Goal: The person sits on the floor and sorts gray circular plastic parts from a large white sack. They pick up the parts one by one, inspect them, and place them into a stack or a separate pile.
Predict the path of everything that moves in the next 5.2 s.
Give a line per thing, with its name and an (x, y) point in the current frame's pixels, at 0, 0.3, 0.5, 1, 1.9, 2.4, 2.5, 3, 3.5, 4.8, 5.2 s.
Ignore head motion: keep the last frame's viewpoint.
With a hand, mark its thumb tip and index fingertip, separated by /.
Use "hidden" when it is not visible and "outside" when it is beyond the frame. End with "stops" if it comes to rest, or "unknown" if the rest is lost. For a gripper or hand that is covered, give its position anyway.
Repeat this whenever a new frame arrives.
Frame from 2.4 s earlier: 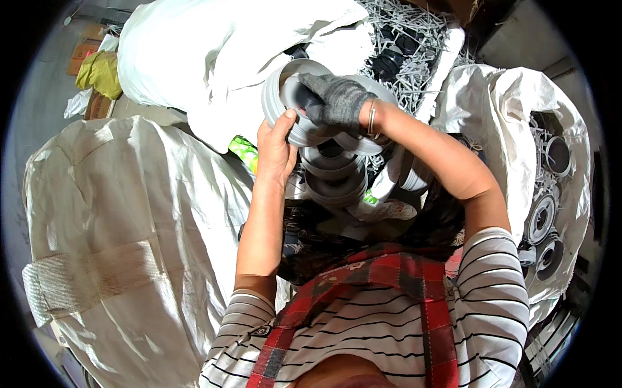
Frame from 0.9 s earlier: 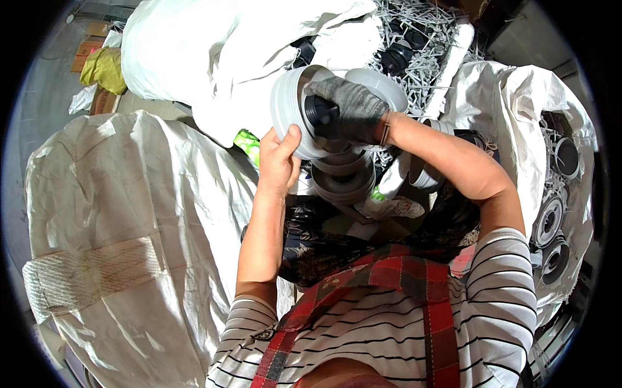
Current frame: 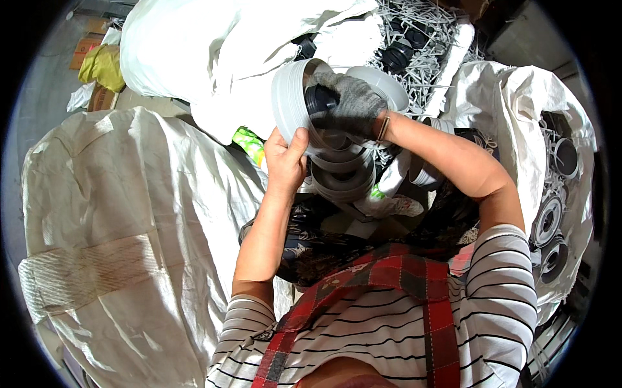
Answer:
gray round plastic housing: (305, 107) (304, 102) (304, 99) (309, 108) (299, 103) (312, 105) (312, 102) (274, 86) (279, 91) (280, 98) (280, 98)
black threaded plastic cap: (320, 100) (322, 95) (322, 95) (318, 105) (313, 99) (337, 104) (324, 100) (265, 85) (280, 91) (278, 99) (278, 99)
left hand: (299, 128)/(305, 114) (311, 136)/(306, 119) (316, 142)/(308, 122) (295, 125)/(301, 111) (312, 129)/(308, 111) (339, 147)/(309, 116) (337, 149)/(311, 115) (293, 124)/(271, 92) (299, 119)/(299, 93) (345, 121)/(330, 103) (350, 103)/(351, 103)
right hand: (311, 117)/(317, 102) (314, 111)/(317, 96) (311, 111)/(315, 89) (314, 129)/(318, 109) (318, 96)/(316, 105) (320, 95)/(317, 109) (323, 100)/(323, 108) (331, 44)/(337, 40) (309, 47)/(316, 42) (577, 251)/(581, 252) (539, 322)/(533, 320)

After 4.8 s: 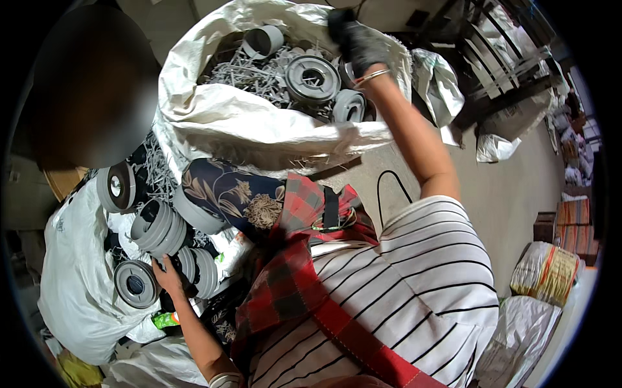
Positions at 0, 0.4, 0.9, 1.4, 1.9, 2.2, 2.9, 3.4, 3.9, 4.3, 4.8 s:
gray round plastic housing: (182, 271) (182, 271) (182, 271) (164, 256) (151, 260) (128, 281) (121, 306) (138, 281) (128, 267) (115, 270) (120, 279)
black threaded plastic cap: hidden hidden hidden hidden hidden (120, 213) (126, 213) (137, 276) (122, 278) (109, 279) (114, 284)
left hand: (164, 255)/(152, 255) (155, 243)/(159, 239) (154, 264)/(140, 267) (184, 267)/(161, 257) (166, 265)/(149, 272) (121, 280)/(122, 275) (124, 296)/(123, 295) (139, 288)/(148, 283) (158, 272)/(152, 269) (149, 288)/(128, 276) (171, 282)/(175, 294)
right hand: (337, 43)/(341, 36) (436, 92)/(433, 99) (413, 85)/(413, 79) outside (158, 9)/(163, 13) (111, 150)/(114, 147) (130, 208)/(130, 201) (156, 272)/(134, 260) (129, 257)/(137, 259) (136, 240)/(125, 236) (156, 209)/(149, 205)

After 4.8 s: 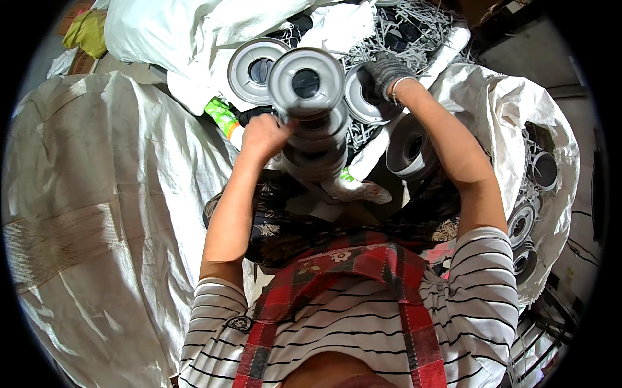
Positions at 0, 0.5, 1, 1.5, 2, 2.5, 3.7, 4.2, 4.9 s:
gray round plastic housing: (315, 126) (304, 122) (269, 92) (235, 93) (270, 97) (280, 93) (311, 90) stops
gray round plastic housing: (315, 160) (315, 160) (315, 160) (315, 160) (315, 160) (315, 160) (324, 151) (318, 115) (299, 70)
black threaded plastic cap: (368, 78) (342, 78) (292, 82) (272, 85) (280, 90) (296, 93) (311, 91) stops
black threaded plastic cap: hidden hidden hidden hidden hidden hidden hidden (375, 25) (331, 49)
left hand: (294, 125)/(275, 130) (280, 107)/(284, 109) (256, 100)/(257, 86) (232, 105)/(223, 87) (255, 109)/(259, 96) (287, 122)/(285, 104) (323, 184)/(342, 165) (319, 143)/(315, 134) (283, 98)/(280, 79)
right hand: (372, 78)/(371, 66) (346, 86)/(347, 78) (306, 100)/(298, 86) (283, 96)/(278, 80) (285, 117)/(278, 95) (296, 113)/(290, 92) (382, 37)/(379, 29) (380, 18)/(379, 9) (310, 55)/(289, 56)

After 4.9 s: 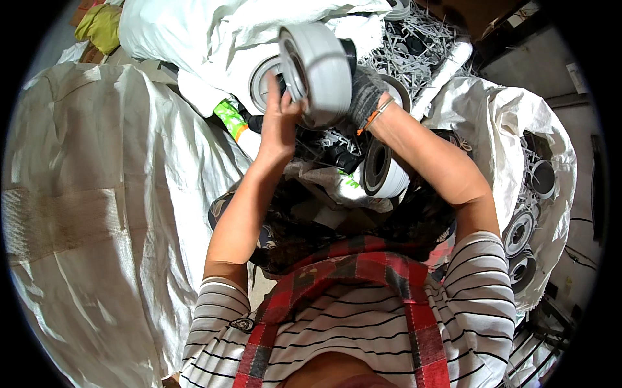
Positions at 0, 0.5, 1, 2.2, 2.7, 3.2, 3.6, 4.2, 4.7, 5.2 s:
gray round plastic housing: (315, 75) (292, 82) (311, 99) (280, 88) (270, 139) stops
gray round plastic housing: (391, 95) (391, 95) (391, 95) (387, 90) (271, 88) (216, 109) (289, 97) (317, 117) (320, 113) (326, 119)
black threaded plastic cap: (346, 56) (323, 69) (317, 98) (284, 90) (286, 149) (286, 149) (286, 149) hidden hidden hidden
black threaded plastic cap: (343, 158) (343, 158) (343, 158) (343, 158) (343, 158) (332, 126) (315, 81) (326, 116) (336, 106) (342, 112)
left hand: (299, 99)/(296, 82) (294, 92)/(294, 85) (290, 97)/(299, 99) (304, 102)/(288, 77) (269, 77)/(283, 67) (241, 78)/(241, 72) (276, 93)/(301, 85) (296, 102)/(322, 107) (326, 119)/(328, 114) (330, 125)/(328, 132)
right hand: (326, 61)/(306, 60) (332, 60)/(336, 61) (315, 112)/(309, 77) (406, 72)/(406, 66) (362, 97)/(356, 90) (355, 164)/(349, 156) (333, 104)/(336, 88) (344, 129)/(313, 102) (330, 99)/(339, 109) (335, 133)/(341, 94)

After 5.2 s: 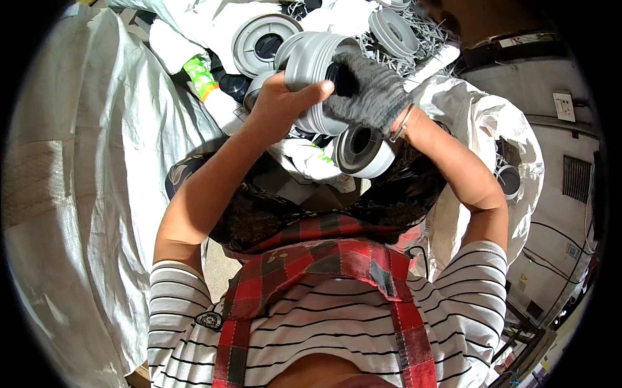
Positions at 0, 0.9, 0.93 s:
left hand: (330, 88)/(322, 97) (343, 104)/(327, 90) (344, 107)/(327, 90)
right hand: (329, 99)/(340, 61) (337, 79)/(332, 79) (337, 80)/(331, 78)

